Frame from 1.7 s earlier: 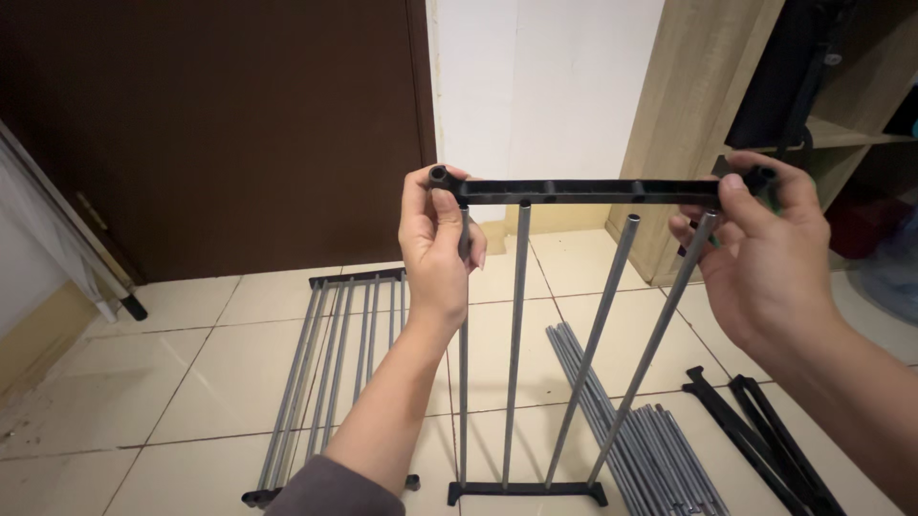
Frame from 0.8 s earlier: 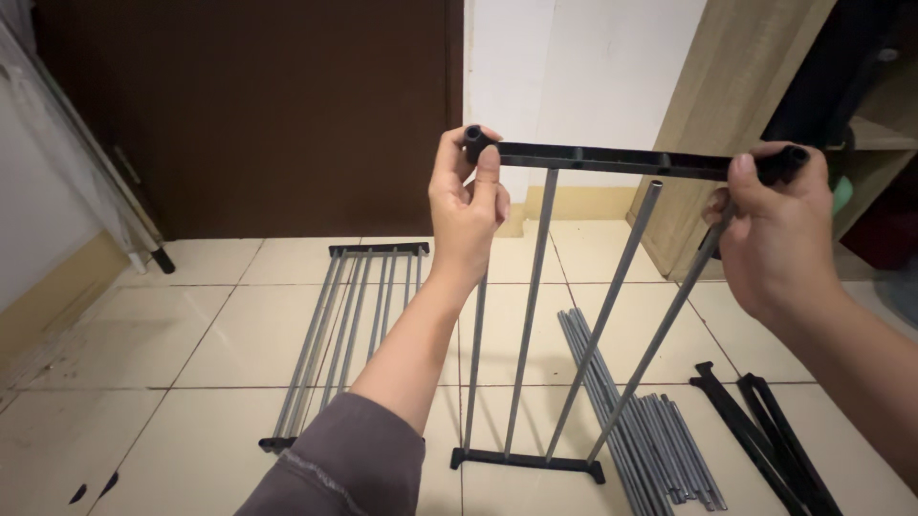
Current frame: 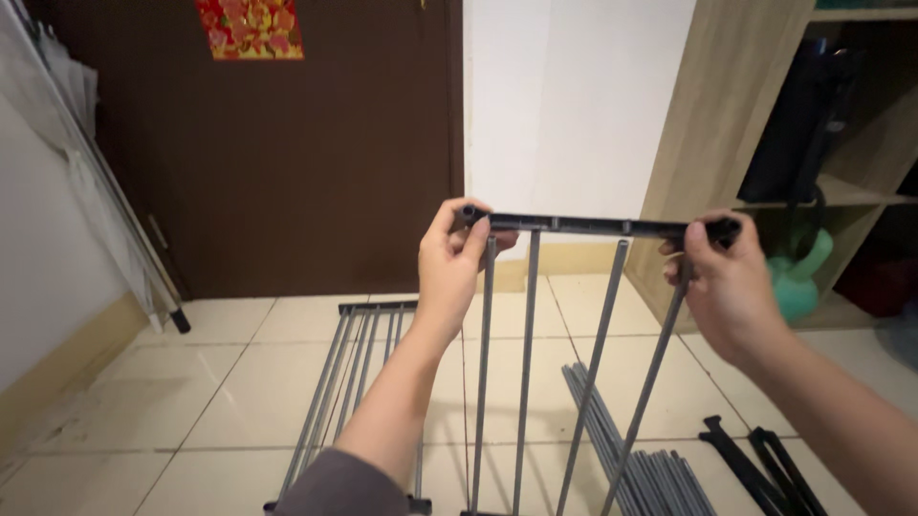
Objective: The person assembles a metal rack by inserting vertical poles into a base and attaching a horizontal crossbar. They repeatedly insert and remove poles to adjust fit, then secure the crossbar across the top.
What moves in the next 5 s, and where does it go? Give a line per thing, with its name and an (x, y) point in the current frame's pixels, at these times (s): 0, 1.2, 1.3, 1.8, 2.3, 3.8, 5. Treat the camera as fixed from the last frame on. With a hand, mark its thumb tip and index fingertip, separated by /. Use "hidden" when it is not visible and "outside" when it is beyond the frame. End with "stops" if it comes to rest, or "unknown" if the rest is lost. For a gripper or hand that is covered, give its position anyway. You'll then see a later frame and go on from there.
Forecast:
left hand: (485, 221)/(489, 209) (499, 251)/(493, 222) (499, 252)/(494, 224) (500, 248)/(492, 226) (502, 255)/(481, 234) (554, 260)/(531, 241) (554, 270)/(525, 236)
right hand: (694, 226)/(700, 225) (696, 229)/(708, 218) (694, 230)/(708, 220) (696, 229)/(710, 220) (700, 227)/(720, 218) (687, 226)/(704, 217) (690, 225)/(707, 216)

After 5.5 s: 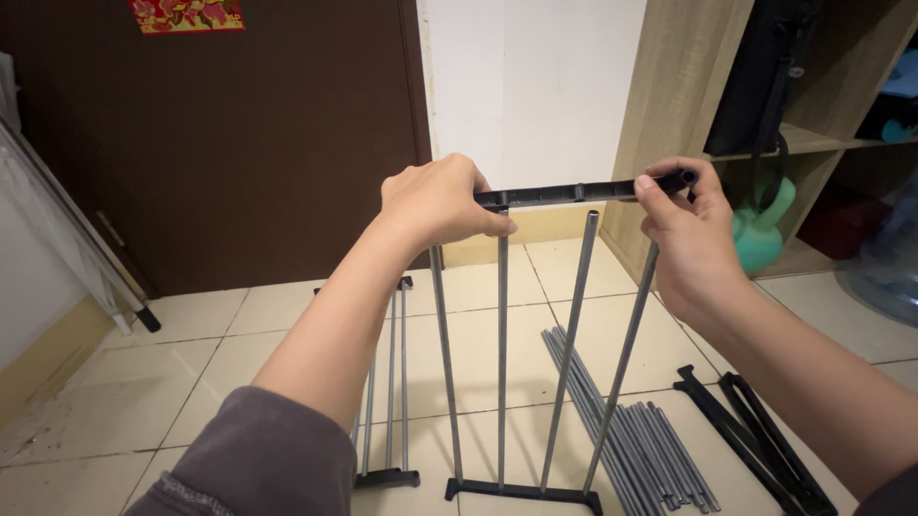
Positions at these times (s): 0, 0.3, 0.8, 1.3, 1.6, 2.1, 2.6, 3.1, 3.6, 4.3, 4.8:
left hand: (505, 238)/(475, 210) (516, 230)/(481, 214) (517, 218)/(474, 219) (519, 218)/(474, 218) (522, 221)/(476, 219) (523, 223)/(487, 218) (521, 220)/(485, 215) (524, 221)/(488, 217) (524, 222)/(487, 216) (518, 218)/(504, 201) (520, 222)/(488, 216)
right hand: (638, 184)/(655, 174) (644, 188)/(661, 178) (621, 221)/(741, 159) (582, 240)/(588, 221) (581, 238)/(592, 203) (581, 233)/(583, 211) (669, 229)/(729, 199) (616, 223)/(654, 149) (582, 225)/(593, 198) (581, 222)/(587, 198) (583, 223)/(591, 206)

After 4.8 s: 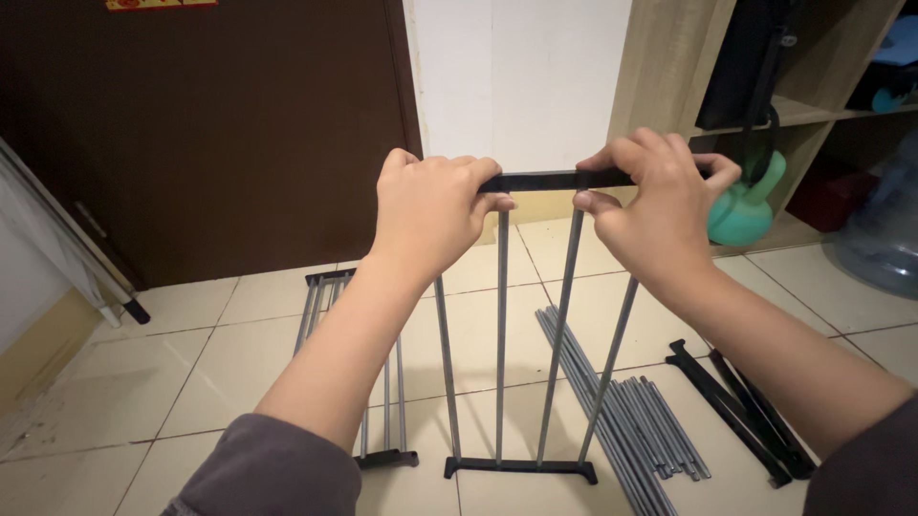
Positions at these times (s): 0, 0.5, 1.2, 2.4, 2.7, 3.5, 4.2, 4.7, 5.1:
black plastic crossbar: (544, 179) (545, 183) (524, 171) (514, 185) (510, 181) (504, 163) (504, 166) (504, 173) (504, 175)
rack panel of four gray poles on a black base: (529, 341) (529, 341) (516, 335) (497, 332) (494, 329) (487, 315) (486, 320) (485, 328) (490, 323)
left hand: (513, 200)/(480, 195) (508, 198)/(483, 190) (430, 166)/(424, 184) (432, 191)/(424, 198) (427, 186)/(420, 195) (413, 173)/(414, 186) (408, 170)/(411, 185) (411, 182)/(414, 185) (409, 183)/(410, 195)
right hand: (577, 200)/(586, 182) (584, 198)/(588, 173) (636, 154)/(618, 154) outside (550, 74)/(597, 58) (522, 67)/(576, 12) outside (450, 4)/outside (418, 31)/outside

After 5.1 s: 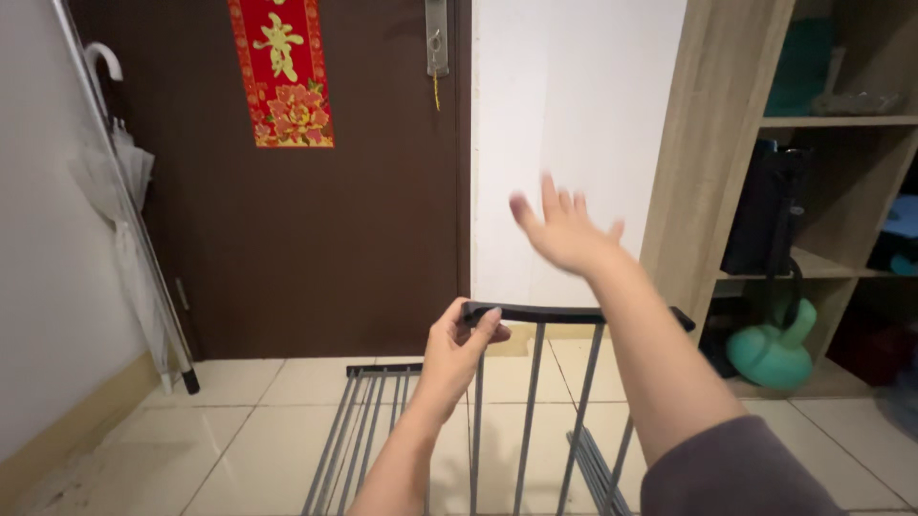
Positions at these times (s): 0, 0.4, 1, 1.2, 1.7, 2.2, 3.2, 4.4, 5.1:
rack panel of four gray poles on a black base: (552, 437) (551, 441) (537, 439) (538, 437) (529, 436) (539, 432) (553, 422) (555, 435) (544, 437)
left hand: (496, 311)/(493, 319) (499, 316)/(498, 321) (497, 318)/(498, 316) (497, 323)/(499, 308) (499, 333)/(501, 313) (497, 321)/(497, 318) stops
right hand: (513, 205)/(549, 178) (496, 223)/(532, 204) (453, 232)/(485, 213) (438, 275)/(472, 249) (420, 276)/(460, 236) (448, 254)/(485, 230) (588, 222)/(624, 201) (529, 218)/(573, 184) (453, 284)/(491, 261)

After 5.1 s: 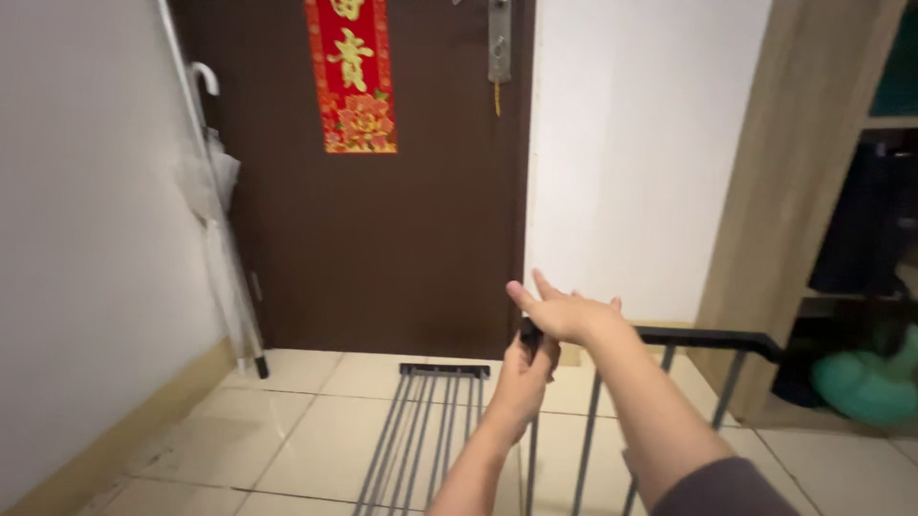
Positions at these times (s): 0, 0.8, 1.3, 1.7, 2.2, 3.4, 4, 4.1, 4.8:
rack panel of four gray poles on a black base: (604, 449) (577, 453) (596, 460) (603, 465) (614, 449) (620, 428) (618, 429) (620, 438) (608, 443)
left hand: (553, 329)/(561, 333) (564, 347)/(564, 326) (560, 336)/(566, 322) (564, 334)/(567, 328) (556, 329)/(564, 325) (557, 326)/(561, 345) (554, 327)/(561, 339) stops
right hand: (509, 287)/(546, 263) (475, 291)/(528, 272) (499, 277)/(545, 250) (531, 293)/(569, 269) (585, 283)/(625, 268) (623, 261)/(666, 235) (563, 265)/(595, 232) (554, 235)/(587, 194) (493, 289)/(529, 261)

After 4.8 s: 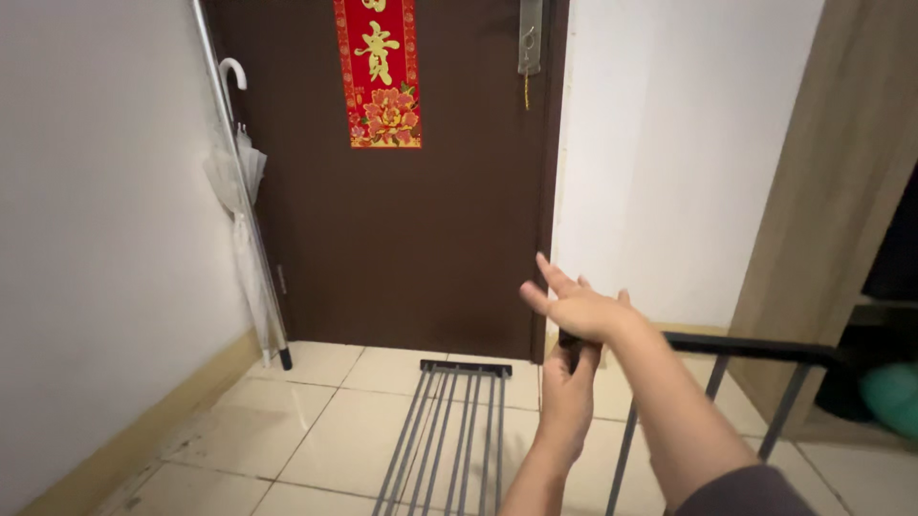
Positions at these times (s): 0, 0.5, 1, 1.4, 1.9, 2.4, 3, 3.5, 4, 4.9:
black plastic crossbar: (688, 343) (694, 332) (688, 334) (686, 335) (711, 357) (783, 370) outside hidden hidden outside
rack panel of four gray poles on a black base: (650, 456) (652, 454) (653, 457) (647, 467) (665, 491) (707, 458) (567, 402) (486, 455) (480, 441) (487, 450)
left hand: (589, 335)/(600, 328) (591, 330)/(599, 332) (593, 330)/(599, 346) (592, 327)/(599, 340) (613, 342)/(603, 326) (615, 318)/(637, 330) (491, 489)/(477, 454) outside/(424, 506) (413, 469)/(395, 477) outside/(515, 512)
right hand: (525, 284)/(561, 256) (581, 265)/(612, 241) (672, 249)/(720, 225) (688, 303)/(718, 316) (846, 336)/(893, 391) outside outside/(641, 514) outside/(535, 504) outside/(520, 500) outside

